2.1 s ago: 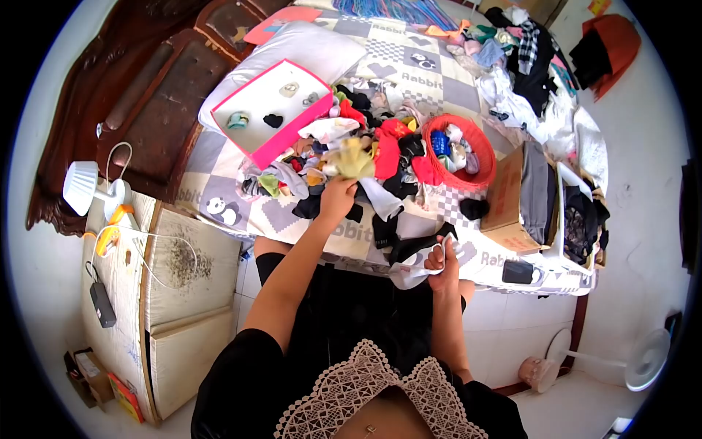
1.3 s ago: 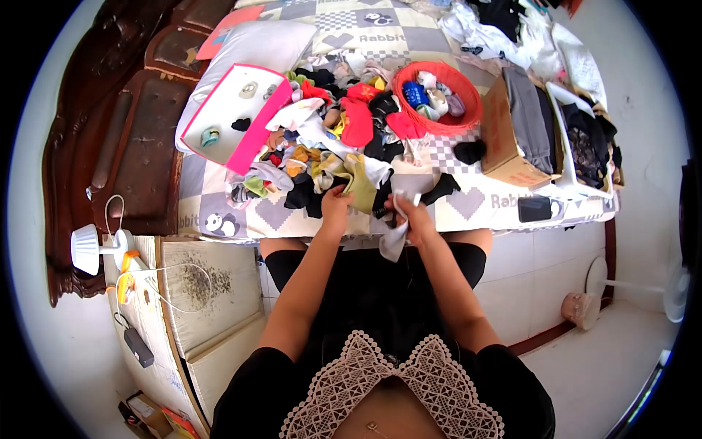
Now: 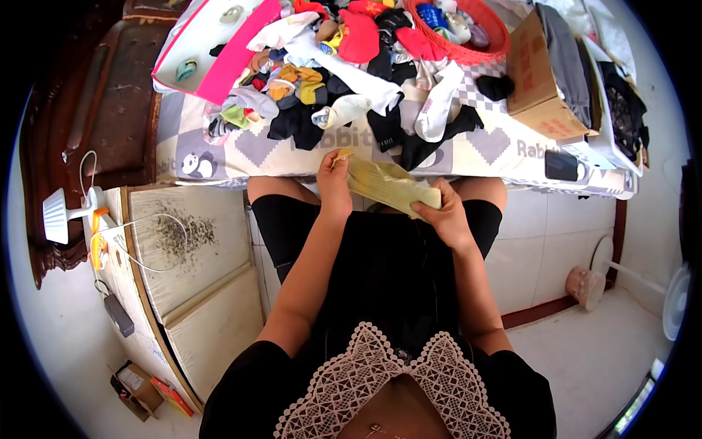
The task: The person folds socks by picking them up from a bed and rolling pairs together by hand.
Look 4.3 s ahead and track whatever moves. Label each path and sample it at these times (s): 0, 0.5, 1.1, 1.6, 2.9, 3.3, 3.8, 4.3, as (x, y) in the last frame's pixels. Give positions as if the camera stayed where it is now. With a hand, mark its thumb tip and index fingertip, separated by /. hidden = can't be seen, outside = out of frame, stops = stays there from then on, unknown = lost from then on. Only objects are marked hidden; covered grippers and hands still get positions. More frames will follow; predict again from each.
yellow-green pair of socks: (388, 184) (395, 184) (388, 173) (391, 178) (394, 196) (408, 192) stops
left hand: (342, 154)/(345, 150) (331, 162)/(343, 161) (365, 167)/(392, 157) (384, 175)/(396, 165) (395, 191)/(407, 180) (402, 200)/(415, 190) (402, 203)/(418, 187) (407, 203)/(419, 185)
right hand: (413, 205)/(423, 199) (441, 174)/(432, 175) (394, 190)/(404, 183) (409, 202)/(416, 195) (409, 227)/(416, 201) (416, 205)/(422, 202) (423, 220)/(422, 206) (424, 207)/(431, 199)

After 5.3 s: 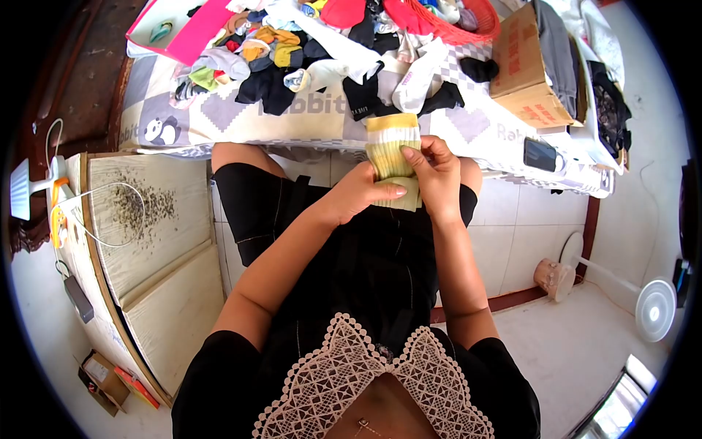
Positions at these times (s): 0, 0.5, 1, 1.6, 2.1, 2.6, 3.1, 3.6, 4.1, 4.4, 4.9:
yellow-green pair of socks: (394, 160) (392, 169) (392, 158) (380, 150) (382, 152) (366, 146) (380, 147) (394, 163) (386, 171) (382, 144) (383, 149)
left hand: (405, 193)/(412, 169) (392, 182)/(396, 181) (390, 163)/(388, 149) (382, 160)/(376, 135) (384, 149)/(387, 139) (371, 146)/(355, 127) (400, 166)/(380, 148) (381, 170)/(383, 151) (387, 174)/(397, 156) (378, 155)/(387, 126) (389, 158)/(383, 132)
right hand: (403, 155)/(407, 147) (395, 171)/(388, 161) (403, 165)/(397, 156) (391, 165)/(386, 157) (394, 158)/(394, 153) (379, 164)/(380, 161) (399, 159)/(393, 156) (423, 150)/(412, 153) (402, 137)/(395, 146) (403, 147)/(394, 143) (396, 150)/(398, 144)

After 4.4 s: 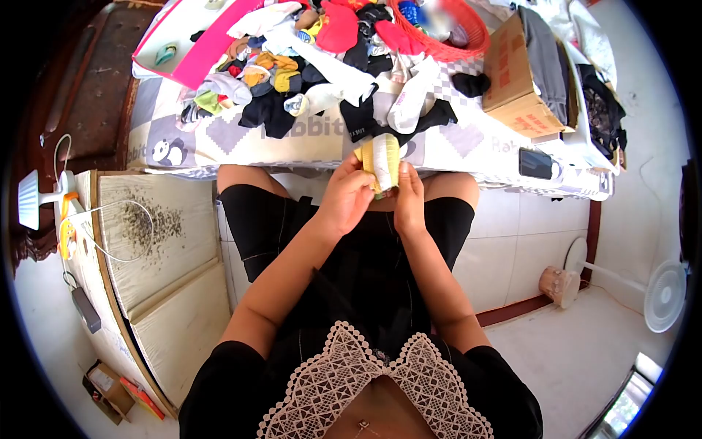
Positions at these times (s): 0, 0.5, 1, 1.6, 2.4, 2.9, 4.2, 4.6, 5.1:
yellow-green pair of socks: (381, 162) (382, 168) (463, 28) (461, 18) stops
long white sock with black toe and heel: (330, 68) (330, 68) (330, 68) (342, 68) (435, 173) (489, 167) (435, 98) (504, 111) (504, 111)
left hand: (372, 175)/(381, 147) (384, 177)/(377, 153) (344, 157)/(341, 142) (330, 63)/(331, 57) (398, 194)/(396, 178) (393, 164)/(386, 154) (342, 70)/(365, 41) (317, 31)/(310, 31) (294, 17)/(291, 14)
right hand: (397, 166)/(389, 162) (390, 169)/(393, 164) (476, 66)/(460, 57) (393, 151)/(406, 130) (447, 128)/(427, 116) (506, 161)/(499, 156) (384, 132)/(396, 108) stops

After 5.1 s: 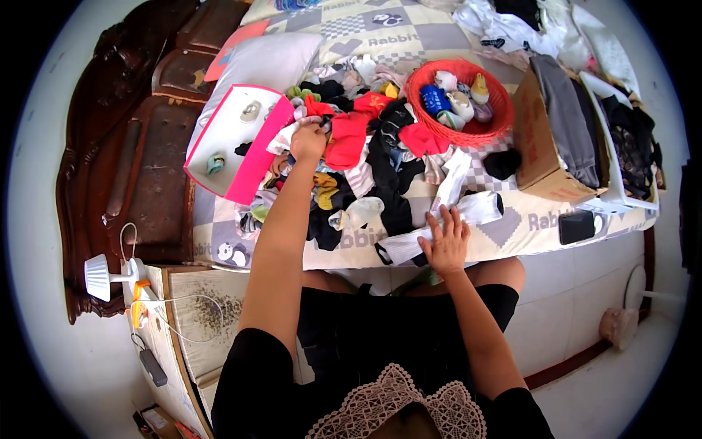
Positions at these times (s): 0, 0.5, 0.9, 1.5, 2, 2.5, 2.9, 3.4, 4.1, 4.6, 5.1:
long white sock with black toe and heel: (441, 227) (441, 227) (441, 227) (441, 227) (441, 227) (441, 227) (441, 227) (441, 227) (441, 227) (430, 252) (435, 229)
long white sock with black toe and heel: (313, 124) (273, 89) (431, 248) (483, 267) (557, 237) (426, 213) (421, 209) (437, 224) (446, 247) (453, 248) (443, 231)
left hand: (323, 131)/(320, 127) (200, 71)/(216, 65) (426, 228)/(425, 235) (427, 299)/(423, 278) (435, 288)/(440, 267) (383, 254)/(381, 246) (380, 228)/(354, 221) (370, 258)/(362, 247) (383, 264)/(394, 250) (392, 292)/(395, 272) (387, 258)/(379, 257)
right hand: (423, 239)/(431, 215) (422, 240)/(431, 216) (421, 271)/(431, 236) (545, 243)/(531, 228) (581, 239)/(569, 209) (399, 277)/(396, 262) (456, 185)/(463, 180) (504, 182)/(504, 183) (507, 218)/(499, 211) (513, 228)/(511, 217) (489, 207)/(502, 198)

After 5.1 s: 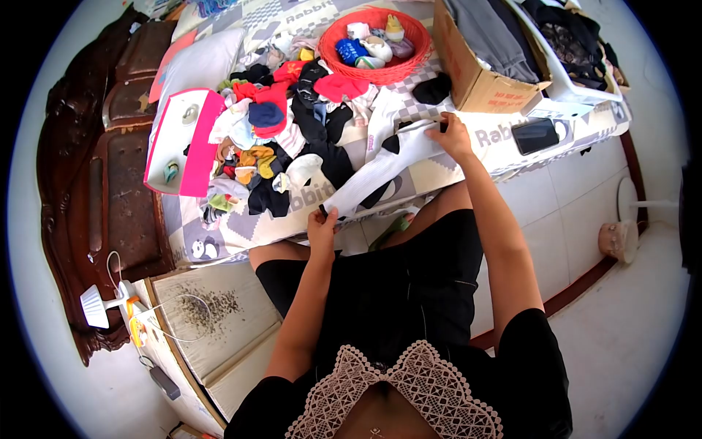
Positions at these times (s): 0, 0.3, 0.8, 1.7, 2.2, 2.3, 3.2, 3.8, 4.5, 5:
long white sock with black toe and heel: (384, 171) (391, 174) (403, 158) (387, 184) (391, 181) (390, 182) (392, 184) (400, 183) (400, 190) (403, 190)
long white sock with black toe and heel: (384, 167) (389, 170) (401, 155) (398, 171) (399, 170) (398, 171) (399, 173) (405, 175) (405, 182) (408, 183)
left hand: (333, 206)/(328, 208) (339, 206)/(334, 208) (363, 113)/(343, 89) (382, 203)/(402, 206) (403, 217)/(407, 222) (400, 215)/(405, 222) (405, 220)/(412, 214) (411, 201)/(425, 199) (409, 204)/(421, 205) (409, 196)/(416, 187)
right hand: (427, 132)/(440, 121) (438, 145)/(445, 136) (432, 206)/(432, 200) (410, 223)/(419, 221) (417, 217)/(420, 220) (423, 220)/(427, 214) (414, 223)/(421, 213) (425, 206)/(430, 207) (418, 221)/(425, 204) (417, 198)/(432, 194)

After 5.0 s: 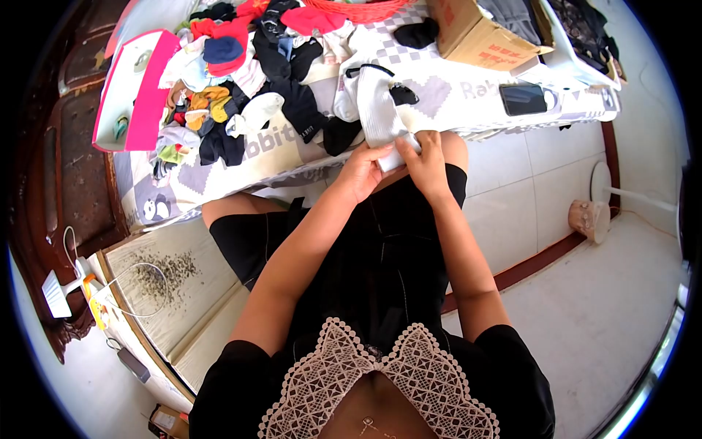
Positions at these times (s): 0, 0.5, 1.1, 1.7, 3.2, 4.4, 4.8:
long white sock with black toe and heel: (385, 130) (390, 135) (362, 128) (382, 160) (412, 150) (371, 183) (393, 145)
long white sock with black toe and heel: (383, 127) (388, 133) (359, 125) (379, 158) (412, 150) (371, 183) (393, 145)
left hand: (385, 142)/(392, 133) (390, 139)/(401, 138) (366, 133)/(368, 110) (375, 139)/(378, 132) (403, 172)/(404, 149) (363, 135)/(364, 141) (369, 140)/(380, 134)
right hand: (393, 145)/(409, 143) (402, 153)/(412, 147) (408, 103)/(411, 86) (395, 176)/(401, 159) (420, 150)/(412, 143) (387, 171)/(364, 170) (405, 145)/(401, 131)

